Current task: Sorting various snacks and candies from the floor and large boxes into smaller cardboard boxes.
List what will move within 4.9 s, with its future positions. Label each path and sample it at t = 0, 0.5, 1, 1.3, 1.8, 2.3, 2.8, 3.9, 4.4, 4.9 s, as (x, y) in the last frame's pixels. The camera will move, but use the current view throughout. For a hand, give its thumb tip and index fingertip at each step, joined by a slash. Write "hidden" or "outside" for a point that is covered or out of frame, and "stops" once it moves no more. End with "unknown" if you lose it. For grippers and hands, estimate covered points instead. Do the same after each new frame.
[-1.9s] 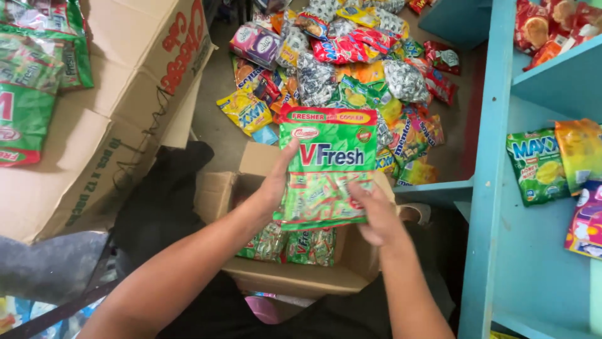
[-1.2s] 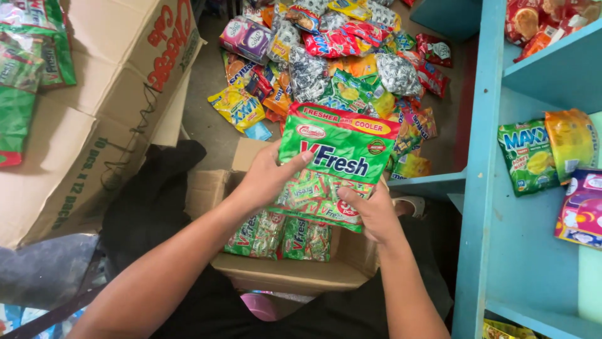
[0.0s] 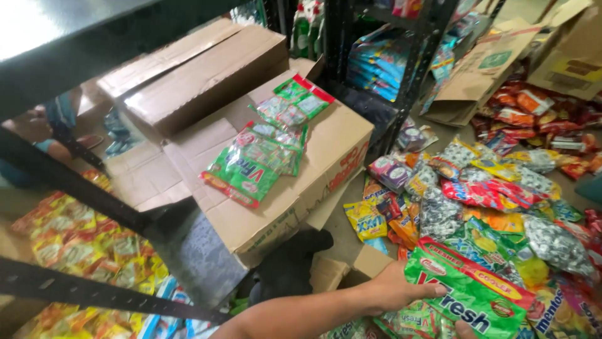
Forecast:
green V Fresh candy bag: (451, 303) (451, 301) (456, 305) (452, 305) (452, 307) (451, 312) (454, 314) (448, 302) (450, 294) (433, 256)
left hand: (442, 293)/(447, 278) (446, 290)/(451, 277) (446, 287)/(448, 277) (443, 289)/(447, 279) (442, 287)/(444, 277) (441, 288)/(444, 279) (443, 287)/(446, 279) (441, 281)/(445, 274) (443, 275)/(444, 273) (418, 236)/(423, 236)

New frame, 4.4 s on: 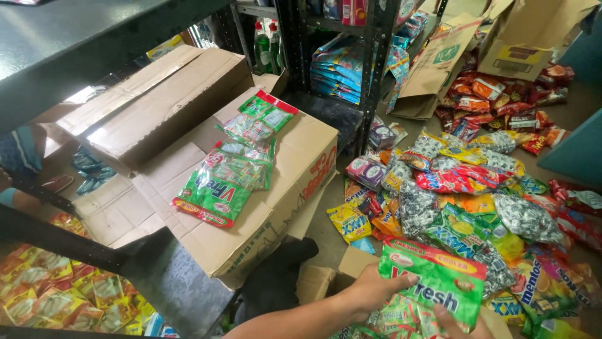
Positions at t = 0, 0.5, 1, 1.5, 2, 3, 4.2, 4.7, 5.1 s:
green V Fresh candy bag: (425, 297) (403, 266) (411, 287) (428, 327) outside outside outside stops
green V Fresh candy bag: (218, 186) (218, 186) (218, 186) (218, 186) (218, 186) (218, 186) (218, 186) (225, 189) (455, 324)
left hand: (413, 280)/(416, 277) (386, 245)/(391, 244) (400, 267)/(406, 263) (414, 294)/(394, 254) outside outside (422, 321)/(423, 296) (263, 189)/(243, 162) (415, 310)/(432, 305)
right hand: (439, 309)/(442, 293) (578, 110)/(473, 97) (430, 305)/(437, 282) outside/(454, 321) outside outside outside/(433, 335) outside/(436, 317) (499, 306)/(444, 297)

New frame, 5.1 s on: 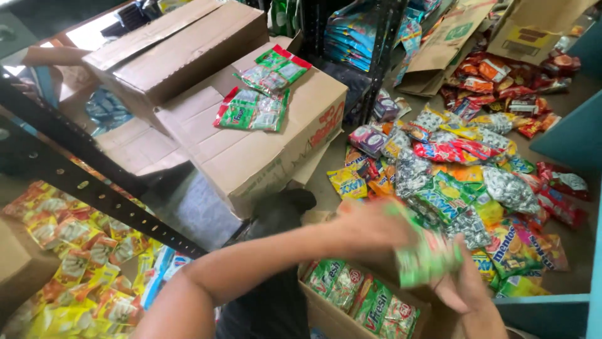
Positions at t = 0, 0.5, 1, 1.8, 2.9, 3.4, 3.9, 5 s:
green V Fresh candy bag: (421, 250) (435, 249) (455, 230) (422, 239) (413, 233) (411, 246) (397, 282) (392, 310)
green V Fresh candy bag: (274, 72) (274, 72) (307, 54) (420, 229) (411, 222) (415, 238) hidden hidden
left hand: (390, 243)/(406, 240) (300, 100)/(303, 80) (303, 79)/(301, 73) (401, 239)/(404, 227) (404, 213)/(407, 209) (402, 250)/(403, 235) (404, 275)/(416, 238) (366, 287)/(368, 287)
right hand: (462, 239)/(417, 234) (451, 260)/(455, 245) (468, 246)/(476, 230) (425, 250)/(437, 239) (434, 237)/(415, 240) (421, 256)/(415, 251) (405, 295)/(409, 265) (396, 314)/(395, 285)

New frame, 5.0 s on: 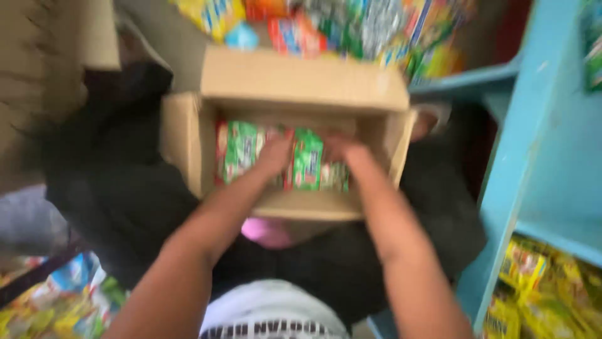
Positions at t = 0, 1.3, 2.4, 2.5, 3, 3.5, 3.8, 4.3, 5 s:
green V Fresh candy bag: (318, 161) (316, 171) (314, 171) (312, 169) (312, 184) stops
green V Fresh candy bag: outside outside outside outside outside outside (311, 95) (315, 159) (313, 112)
left hand: (285, 150)/(288, 148) (309, 149)/(301, 131) (273, 146)/(271, 141) (281, 147)/(279, 143) outside (56, 67)/outside (273, 102)/(277, 66) (306, 178)/(308, 157) (296, 123)/(296, 117)
right hand: (322, 163)/(314, 133) (316, 162)/(311, 139) (294, 140)/(300, 125) (302, 149)/(301, 130) (312, 154)/(308, 123) (323, 144)/(323, 107) (351, 123)/(336, 93) (320, 177)/(320, 159) (354, 125)/(345, 97)

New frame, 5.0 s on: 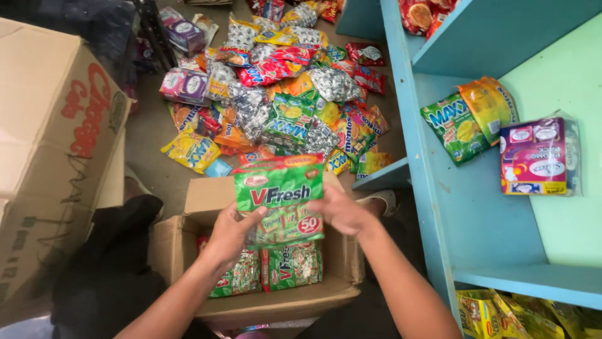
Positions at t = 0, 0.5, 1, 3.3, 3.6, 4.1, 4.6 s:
green V Fresh candy bag: (280, 201) (298, 210) (305, 212) hidden hidden hidden (284, 239)
right hand: (307, 204)/(298, 186) (312, 206)/(305, 188) (330, 194)/(323, 180) unknown

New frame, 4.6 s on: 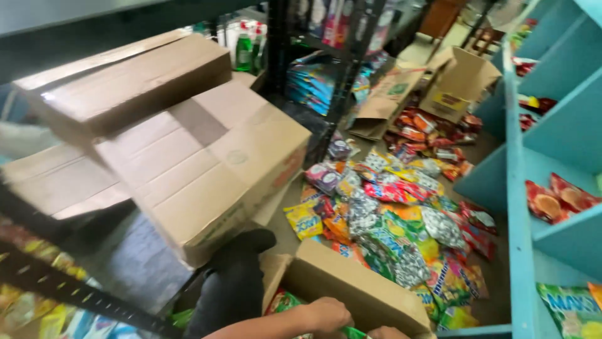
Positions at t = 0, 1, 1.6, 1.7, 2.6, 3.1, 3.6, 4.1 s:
green V Fresh candy bag: (352, 332) (359, 335) (362, 334) (360, 333) (386, 302) (385, 312) (383, 310) (380, 306)
left hand: outside/(346, 330) (349, 336)/(346, 327) (351, 331)/(351, 325) (354, 332)/(355, 324) (362, 289)/(371, 287) (369, 299)/(374, 301) (364, 296)/(370, 290) (366, 296)/(370, 292)
right hand: outside outside outside outside (408, 309)/(403, 301) (403, 314)/(399, 301) (401, 310)/(397, 296) (401, 309)/(406, 297)

